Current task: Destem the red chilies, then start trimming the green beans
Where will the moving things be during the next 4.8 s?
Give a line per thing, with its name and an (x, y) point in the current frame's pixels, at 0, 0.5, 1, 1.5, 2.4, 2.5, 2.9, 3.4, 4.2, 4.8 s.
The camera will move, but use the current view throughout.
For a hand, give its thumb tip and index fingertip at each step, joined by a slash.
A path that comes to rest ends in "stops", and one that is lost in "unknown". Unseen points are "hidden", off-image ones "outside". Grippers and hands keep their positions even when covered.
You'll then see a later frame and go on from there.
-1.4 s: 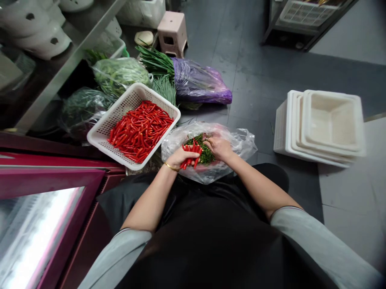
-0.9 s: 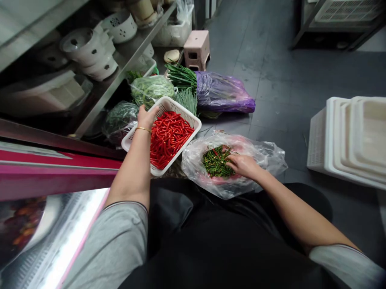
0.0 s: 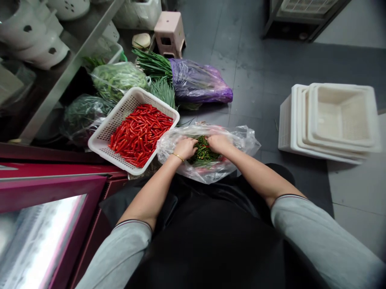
clear plastic bag of chili stems: (207, 152) (207, 152) (207, 152) (200, 146) (197, 152) (197, 148) (213, 144) (209, 147) (208, 156) (208, 156)
left hand: (197, 148)/(198, 144) (206, 155)/(206, 156) (192, 145)/(193, 144) (179, 143)/(171, 135) (158, 147)/(155, 150) (159, 147)/(156, 149) (183, 138)/(177, 141) (182, 158)/(180, 148) (213, 150)/(211, 154) (207, 150)/(202, 154)
right hand: (212, 144)/(211, 143) (207, 155)/(207, 157) (205, 141)/(201, 131) (202, 136)/(200, 133) (229, 119)/(225, 118) (231, 118)/(227, 117) (226, 128)/(230, 115) (223, 159)/(224, 158) (210, 144)/(210, 145) (213, 154)/(218, 154)

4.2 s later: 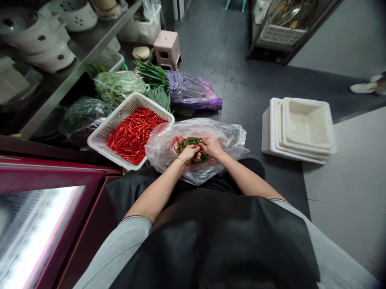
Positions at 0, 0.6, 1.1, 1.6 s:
small bunch of red chilies: (197, 155) (194, 149) (190, 156) (176, 147)
left hand: (203, 148)/(200, 151) (197, 146)/(193, 150) (197, 151)/(195, 155) (177, 141)/(176, 146)
right hand: (200, 142)/(201, 144) (202, 151)/(207, 151) (196, 157)/(198, 159) unknown

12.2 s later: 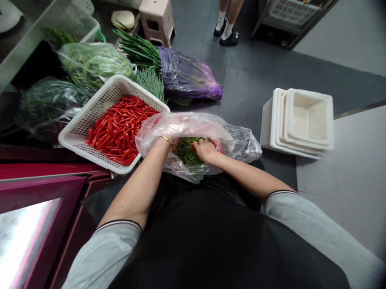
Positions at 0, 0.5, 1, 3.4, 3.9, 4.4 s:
right hand: (198, 152)/(196, 147) (200, 162)/(192, 147) (208, 145)/(206, 140) unknown

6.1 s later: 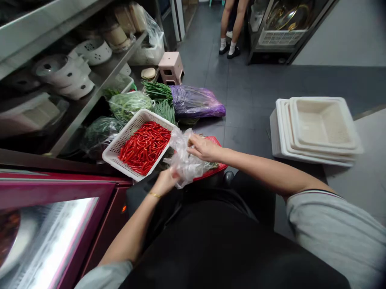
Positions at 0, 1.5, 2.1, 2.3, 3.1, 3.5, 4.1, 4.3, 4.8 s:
clear plastic bag of chili stems: (187, 158) (207, 151) (203, 154) (203, 154) (203, 154) (203, 154) (205, 157) (208, 156) (200, 154)
small bunch of red chilies: hidden (206, 148) (209, 165) (213, 162) (201, 153) (195, 148) hidden hidden hidden
right hand: (188, 151)/(188, 148) (216, 145)/(211, 145) (212, 156)/(213, 158) (223, 157)/(222, 158) (214, 154)/(217, 153) (203, 156)/(206, 155) (212, 177)/(214, 177) (215, 178)/(216, 180) (214, 169)/(214, 172)

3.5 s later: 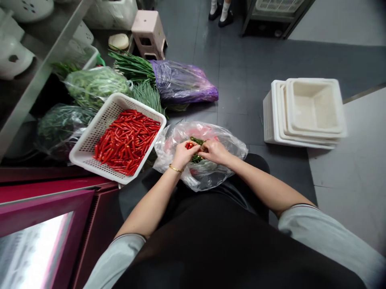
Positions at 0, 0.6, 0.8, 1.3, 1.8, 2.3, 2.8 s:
clear plastic bag of chili stems: (200, 154) (201, 153) (206, 153) (197, 153) (196, 158) (194, 155) (189, 155)
left hand: (201, 146)/(197, 147) (149, 136)/(136, 120) (191, 167)/(193, 149) (168, 174)/(160, 180) (169, 178)/(164, 185) (166, 171)/(165, 178) (162, 172)/(162, 177)
right hand: (200, 153)/(203, 151) (210, 174)/(212, 174) (214, 177)/(215, 179) (213, 169)/(213, 172) (205, 158)/(206, 160) (205, 150)/(205, 152) (208, 152)/(214, 154)

